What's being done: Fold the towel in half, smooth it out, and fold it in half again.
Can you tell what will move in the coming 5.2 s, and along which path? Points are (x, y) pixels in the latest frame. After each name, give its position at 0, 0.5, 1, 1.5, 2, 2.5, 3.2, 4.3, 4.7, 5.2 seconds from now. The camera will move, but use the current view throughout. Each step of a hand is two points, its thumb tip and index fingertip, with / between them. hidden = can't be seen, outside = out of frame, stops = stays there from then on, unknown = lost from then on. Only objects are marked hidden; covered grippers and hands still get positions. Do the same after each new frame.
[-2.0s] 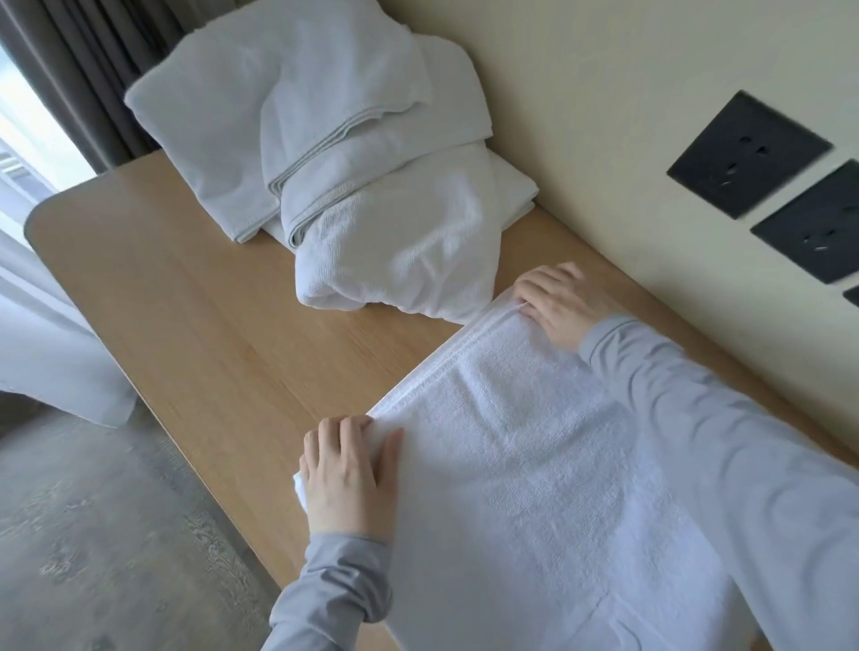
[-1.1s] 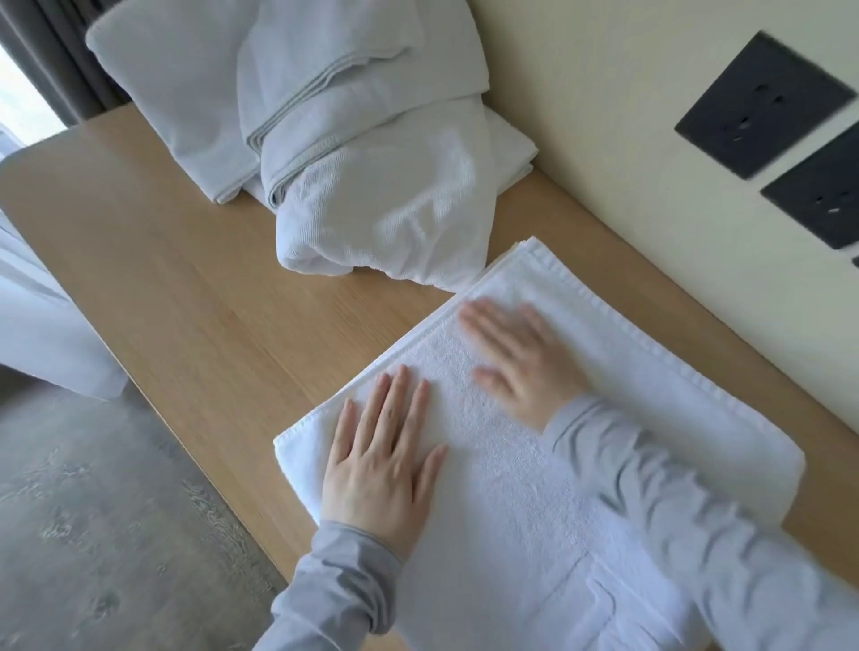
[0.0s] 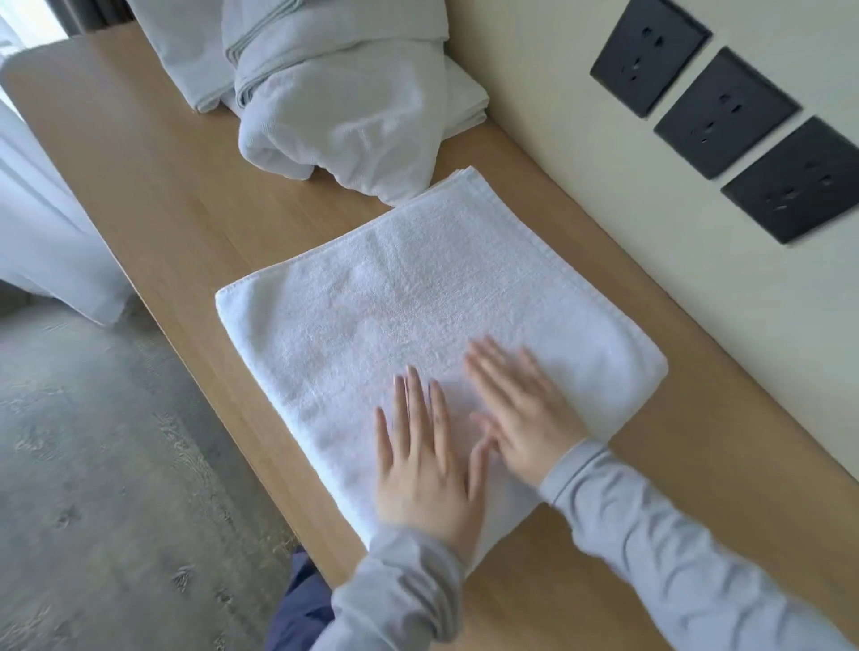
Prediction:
white towel with embossed letters: (436, 356) (435, 369) (430, 369) (515, 381) (539, 473) (540, 467) (541, 468) (600, 393) (600, 403) (625, 392)
left hand: (479, 432)/(428, 387) (418, 412)/(399, 372) (306, 375)/(304, 395) (380, 282)/(361, 291) (485, 311)/(471, 270) (466, 419)/(490, 370) (312, 519)/(428, 448) (585, 250)/(567, 245) (592, 262)/(562, 255) (649, 368)/(651, 338)
right hand: (479, 404)/(473, 360) (606, 307)/(615, 290) (520, 257)/(555, 261) (665, 343)/(668, 368) (698, 540)/(724, 579) (575, 564)/(617, 531) outside/(557, 605) (749, 433)/(754, 445) (740, 443)/(751, 465) (756, 390)/(766, 383)

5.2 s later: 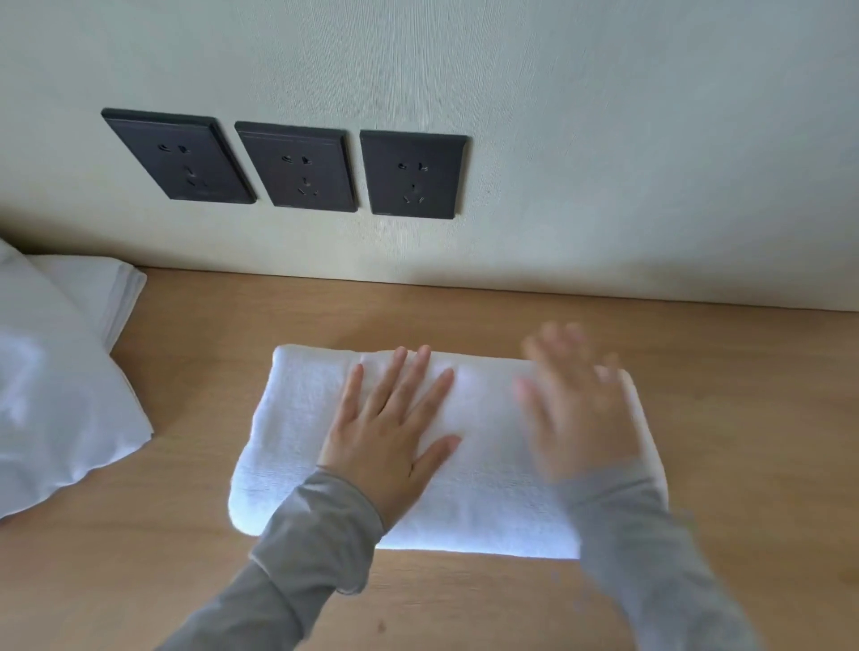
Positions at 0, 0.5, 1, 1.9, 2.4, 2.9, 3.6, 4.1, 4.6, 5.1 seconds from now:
white towel with embossed letters: (454, 454) (452, 456) (449, 457) (447, 457) (446, 443) (604, 463) outside outside outside outside
left hand: (449, 424)/(439, 373) (367, 423)/(336, 351) (361, 423)/(326, 354) (331, 495)/(357, 498) (354, 452)/(366, 474) (507, 466)/(496, 484) outside outside/(835, 424) outside outside/(796, 376)
right hand: (530, 373)/(537, 342) (510, 422)/(544, 372) (528, 424)/(558, 370) (566, 506)/(551, 507) unknown

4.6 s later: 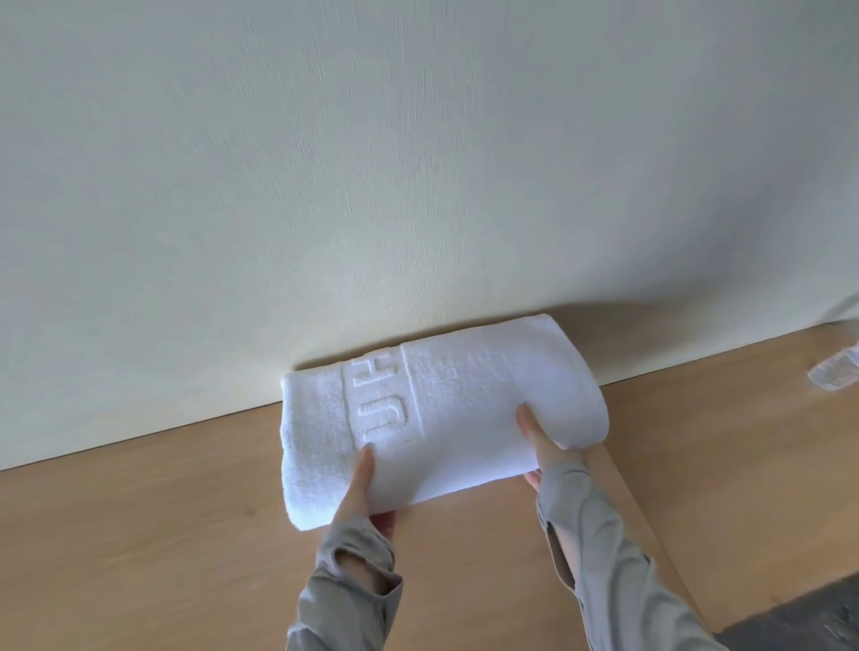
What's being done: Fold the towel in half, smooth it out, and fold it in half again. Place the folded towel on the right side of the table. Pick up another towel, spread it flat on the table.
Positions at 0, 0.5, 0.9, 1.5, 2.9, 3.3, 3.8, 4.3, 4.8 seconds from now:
left hand: (378, 445)/(379, 472) (324, 459)/(245, 488) (413, 431)/(386, 379) (209, 430)/(174, 371) unknown
right hand: (517, 409)/(538, 423) (521, 395)/(592, 372) (463, 408)/(468, 359) (399, 352)/(397, 300) unknown

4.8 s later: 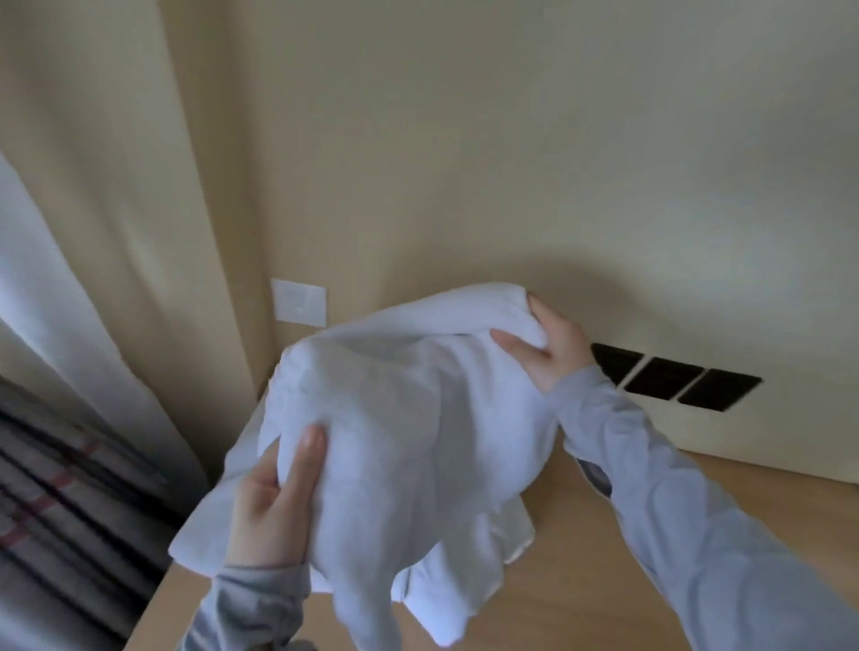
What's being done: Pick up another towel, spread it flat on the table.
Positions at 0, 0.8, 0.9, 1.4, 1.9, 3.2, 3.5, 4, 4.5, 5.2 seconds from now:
plain white towel: (409, 423) outside outside (798, 606) (773, 597) outside outside (759, 641) (761, 605) (776, 598)
left hand: (317, 429)/(344, 435) outside outside/(825, 594) (808, 629)/(803, 639) (672, 559)/(620, 537) (781, 449)/(771, 464) (696, 550)/(663, 503) (705, 640)/(646, 581) (565, 636)/(521, 623) (553, 639)/outside
right hand: (490, 328)/(508, 295) outside outside outside outside outside outside (791, 642)/(799, 594) (738, 625)/(711, 593) (640, 609)/(684, 639)

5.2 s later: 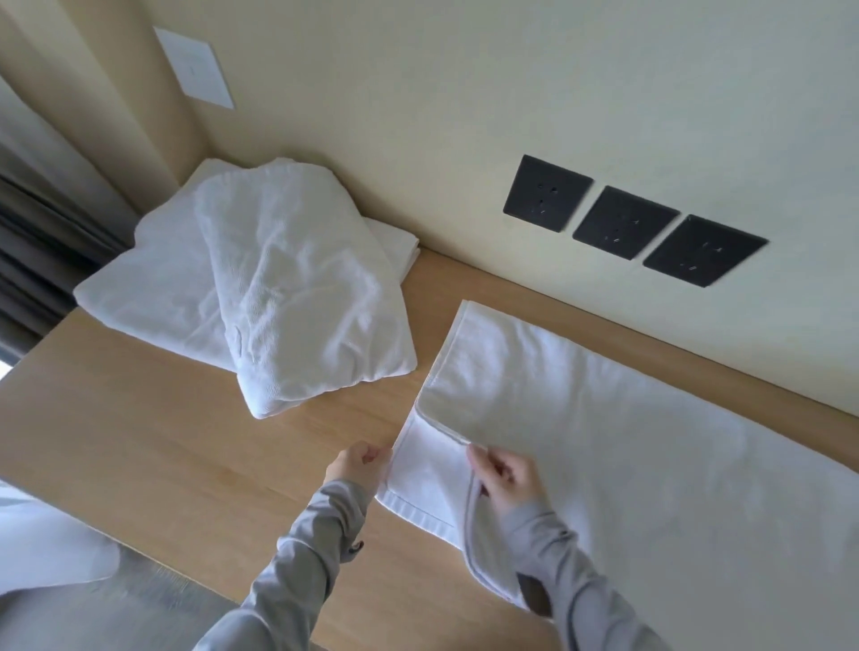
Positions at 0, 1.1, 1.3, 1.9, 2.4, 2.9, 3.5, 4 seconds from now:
plain white towel: (644, 490) (647, 513) (648, 515) (654, 514) (655, 518) (654, 512) (668, 520) (668, 521)
left hand: (384, 453)/(387, 464) (432, 500)/(411, 444) (392, 496)/(391, 444) (438, 477)/(452, 461) (390, 461)/(399, 456) (430, 471)/(433, 492) (446, 473)/(450, 506) (435, 463)/(453, 484)
right hand: (465, 449)/(486, 482) (452, 453)/(465, 479) (459, 444)/(467, 471) (445, 469)/(437, 466) (519, 433)/(513, 449) (455, 487)/(454, 496) (480, 472)/(467, 471) (527, 458)/(512, 459)

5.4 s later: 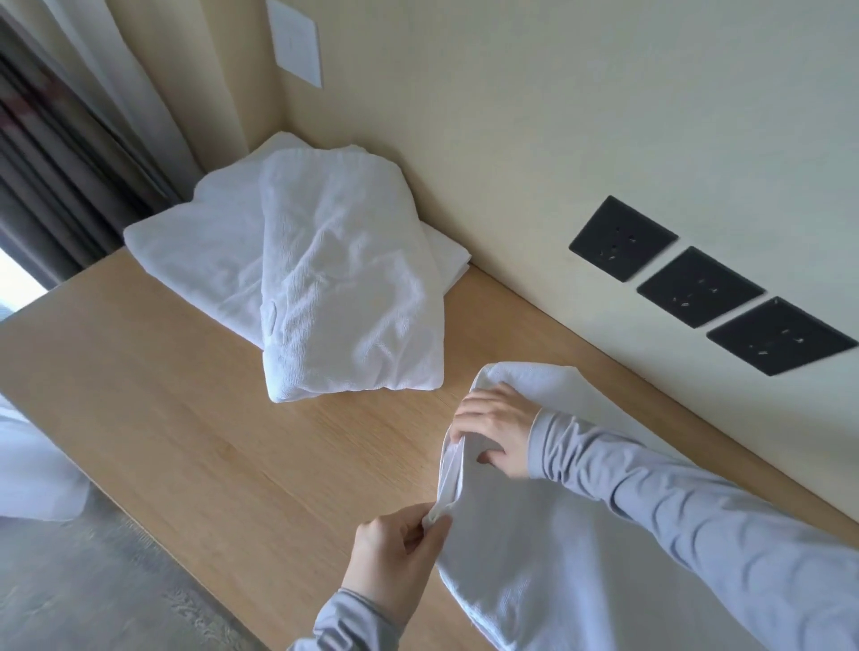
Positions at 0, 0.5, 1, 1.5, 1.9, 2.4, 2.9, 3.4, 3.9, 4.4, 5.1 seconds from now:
plain white towel: (604, 557) (619, 550) (633, 563) (660, 599) (676, 609) (671, 601) (655, 596) (672, 604) outside outside outside
left hand: (450, 512)/(450, 528) (441, 517)/(436, 528) (436, 520)/(433, 530) (440, 533)/(438, 540) (443, 535)/(439, 546) (444, 541)/(446, 545) (442, 564)/(447, 569) (441, 579)/(447, 568) (477, 625)/(467, 584) (420, 581)/(418, 561) (482, 413)/(492, 368)
right hand: (475, 455)/(452, 437) (484, 451)/(452, 432) (483, 479)/(459, 458) (491, 488)/(474, 471) (494, 492)/(468, 476) (512, 482)/(490, 466) (552, 377)/(544, 384) (612, 379)/(588, 361) (666, 398)/(654, 372) (709, 379)/(723, 380) outside

